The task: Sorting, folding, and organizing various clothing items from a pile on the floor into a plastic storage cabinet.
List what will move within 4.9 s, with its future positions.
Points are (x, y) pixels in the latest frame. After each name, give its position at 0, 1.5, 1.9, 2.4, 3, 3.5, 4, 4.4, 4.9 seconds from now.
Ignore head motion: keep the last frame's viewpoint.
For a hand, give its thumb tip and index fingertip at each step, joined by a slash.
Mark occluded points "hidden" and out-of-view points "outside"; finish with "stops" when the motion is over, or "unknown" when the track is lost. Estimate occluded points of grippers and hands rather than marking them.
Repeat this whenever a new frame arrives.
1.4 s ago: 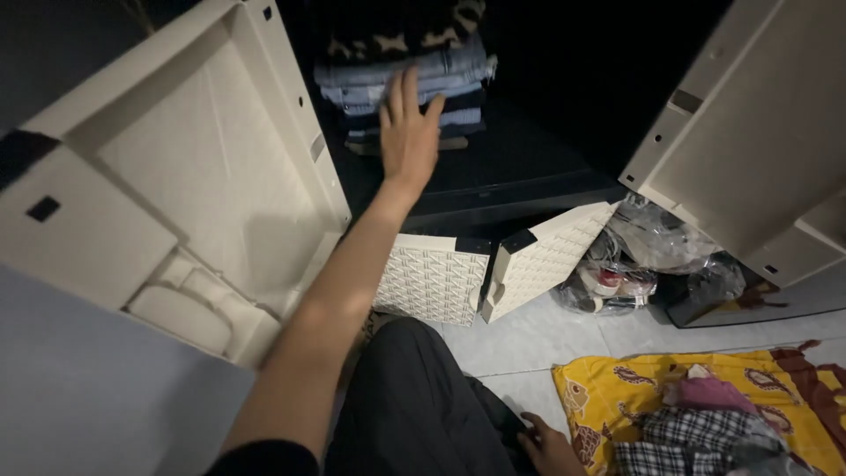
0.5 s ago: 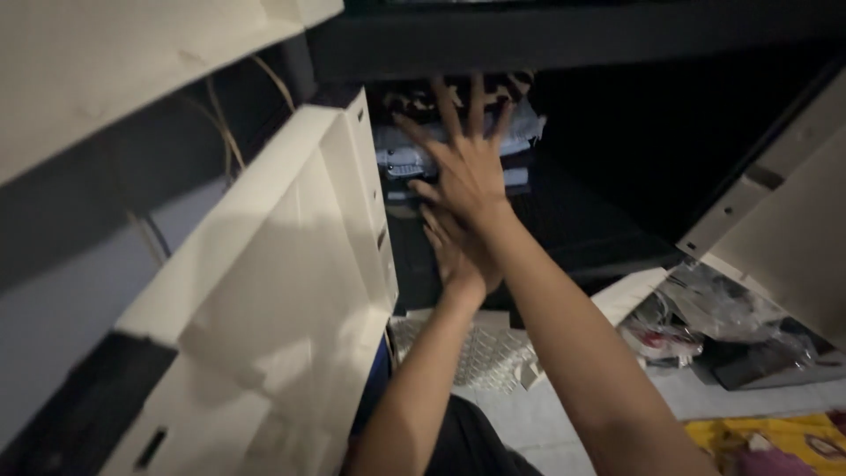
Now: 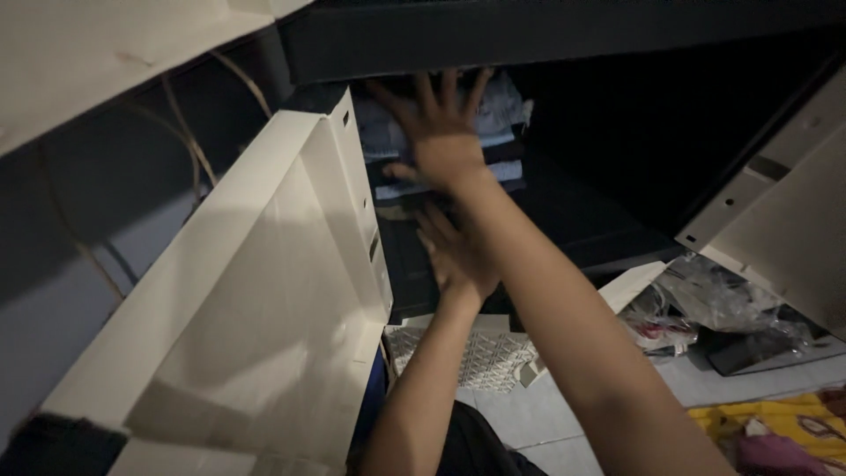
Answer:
stack of folded jeans and trousers: (446, 143) (441, 137) (439, 138) (436, 139) (610, 218) hidden hidden hidden hidden
left hand: (498, 241)/(456, 199) (527, 249)/(488, 211) (530, 247)/(490, 214) (527, 251)/(486, 216) (639, 276)/(613, 253) outside outside/(632, 474) outside outside
right hand: (370, 174)/(372, 86) (504, 157)/(512, 145) (500, 162)/(506, 152) (497, 170)/(508, 160) outside outside outside outside outside

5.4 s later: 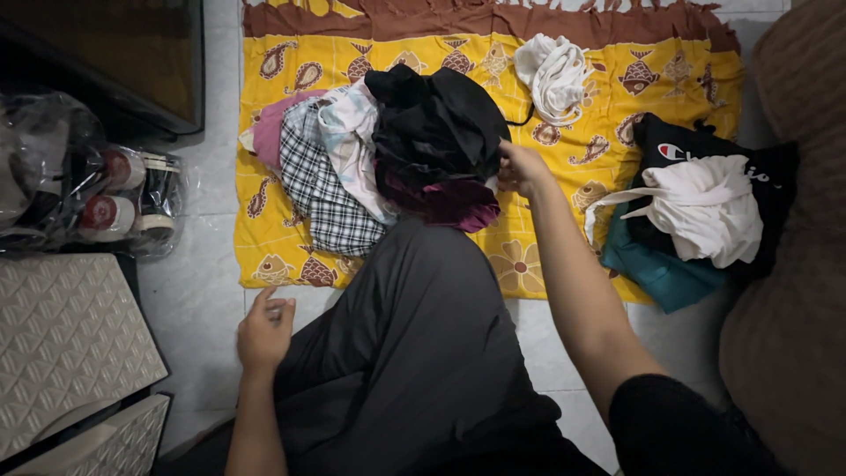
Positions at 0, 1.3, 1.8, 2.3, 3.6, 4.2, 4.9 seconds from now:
black garment with drawstring: (456, 119) (469, 64) (238, 308) (180, 427) (242, 345) (232, 352) (240, 357)
left hand: (290, 302)/(273, 288) (314, 300)/(287, 264) (235, 346)/(221, 305) (195, 386)/(167, 351) (193, 363)/(160, 328) (221, 350)/(214, 331) (175, 348)/(226, 325)
right hand: (493, 139)/(496, 152) (499, 80)/(485, 58) (330, 282)/(299, 276) (312, 286)/(286, 295) (324, 270)/(298, 285) (287, 279)/(289, 266) (289, 296)/(295, 287)

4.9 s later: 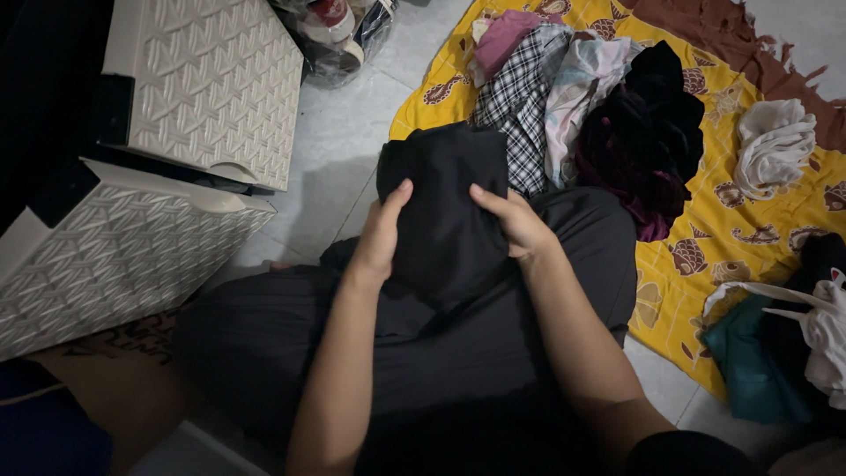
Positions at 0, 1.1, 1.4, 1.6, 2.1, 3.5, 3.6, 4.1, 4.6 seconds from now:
black garment with drawstring: (444, 212) (393, 172) (386, 162) (384, 154) (384, 156) (415, 218) (409, 226) (434, 243) (360, 184)
left hand: (423, 164)/(414, 179) (404, 185)/(374, 153) (403, 187)/(366, 152) (387, 182)/(354, 145) (405, 190)/(368, 153) (347, 252)/(356, 229) (348, 258)/(353, 238) (393, 256)/(389, 213) (310, 196)/(321, 172)
right hand: (471, 189)/(465, 185) (449, 258)/(475, 129) (464, 201)/(456, 163) (490, 190)/(477, 148) (453, 204)/(425, 189) (445, 205)/(485, 129) (445, 204)/(481, 133) (455, 206)/(465, 170) (472, 195)/(459, 190)

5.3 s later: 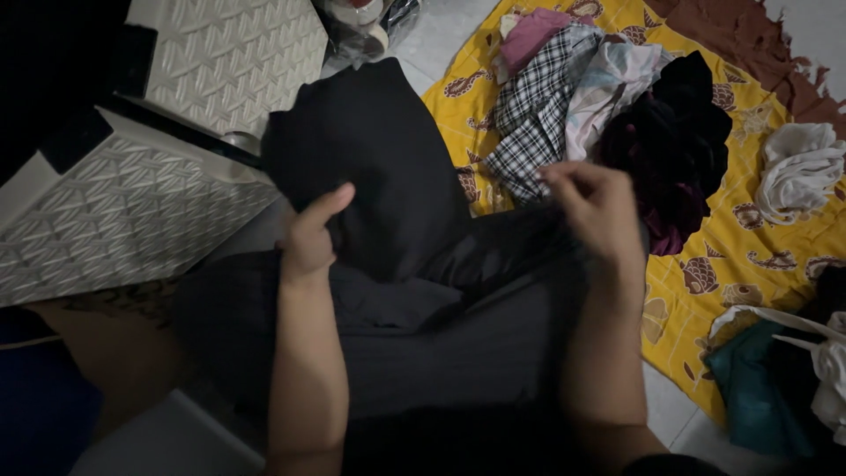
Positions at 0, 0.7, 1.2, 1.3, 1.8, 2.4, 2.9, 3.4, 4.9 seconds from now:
black garment with drawstring: (368, 169) (375, 200) (369, 199) (379, 207) (444, 222) (451, 216) (462, 212) (451, 204) (278, 179)
left hand: (343, 188)/(326, 147) (336, 227)/(321, 166) (334, 235)/(317, 178) (340, 240)/(327, 191) (430, 221)/(428, 186) (438, 193)/(414, 188) (448, 217)/(427, 152) (423, 204)/(424, 171) (196, 217)/(209, 161)
right hand: (543, 173)/(538, 171) (519, 198)/(508, 192) (522, 225)/(512, 221) (506, 224)/(495, 216) (477, 231)/(475, 185) (493, 205)/(488, 183) (494, 200)/(491, 176) (564, 148)/(507, 141) (364, 169)/(348, 111)

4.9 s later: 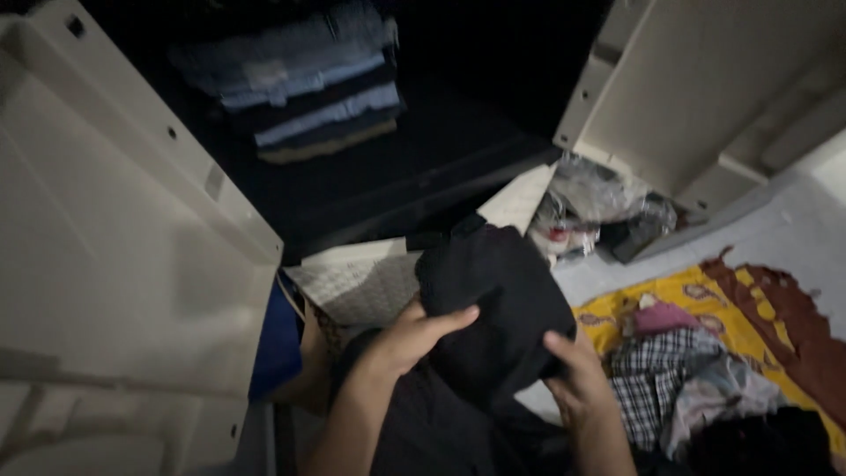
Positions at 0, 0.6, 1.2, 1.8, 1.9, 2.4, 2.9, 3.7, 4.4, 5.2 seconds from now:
black garment with drawstring: (496, 311) (461, 128) (460, 116) (462, 119) (463, 118) (476, 121) (474, 126) (483, 122) (483, 117) hidden
left hand: (477, 309)/(473, 282) (460, 118)/(423, 121) (495, 173)/(465, 84) (474, 189)/(487, 129) (471, 186)/(488, 138) (477, 181)/(434, 108) (472, 103)/(421, 116) (441, 102)/(414, 123) (486, 179)/(487, 137) (586, 394)/(595, 377)
right hand: (546, 336)/(540, 296) (525, 146)/(525, 100) (505, 153)/(496, 115) (527, 141)/(499, 112) (533, 141)/(505, 116) (541, 151)/(524, 140) (543, 156)/(530, 135) (484, 188)/(493, 188) (509, 188)/(517, 144) outside

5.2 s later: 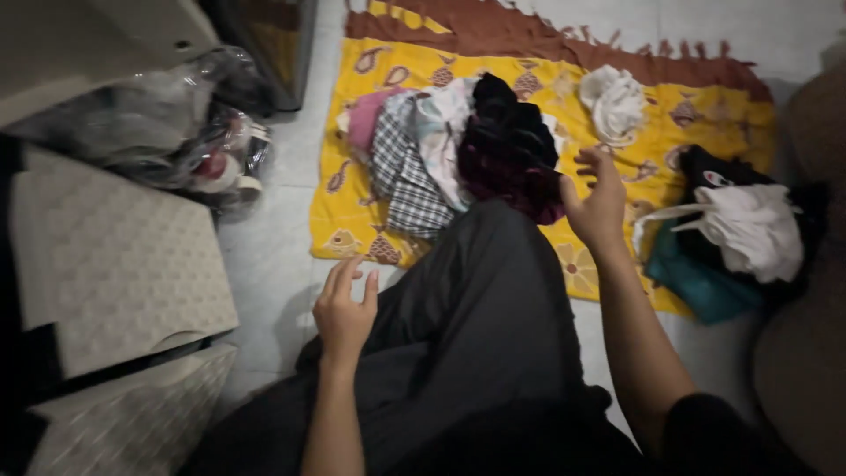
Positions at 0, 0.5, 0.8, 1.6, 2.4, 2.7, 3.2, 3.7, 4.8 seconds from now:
black velvet garment: (509, 122) (498, 117) (510, 111) (596, 152) (613, 158) stops
maroon velvet garment: (513, 182) (513, 182) (513, 182) (513, 182) (513, 182) (508, 174) (529, 154) (402, 239) (485, 268)
left hand: (373, 272)/(362, 255) (360, 279)/(349, 263) (364, 278)/(353, 261) (367, 279)/(354, 263) (368, 279)/(353, 263) (370, 281)/(356, 264) (369, 280)/(357, 261) (365, 305)/(353, 251) (418, 320)/(426, 285)
right hand: (563, 179)/(581, 152) (481, 137)/(512, 132) (519, 139)/(535, 121) (619, 161)/(609, 168) (591, 178)/(655, 174) (515, 209)/(556, 152) (559, 151)/(559, 134) (442, 240)/(428, 217) (518, 272)/(516, 249)

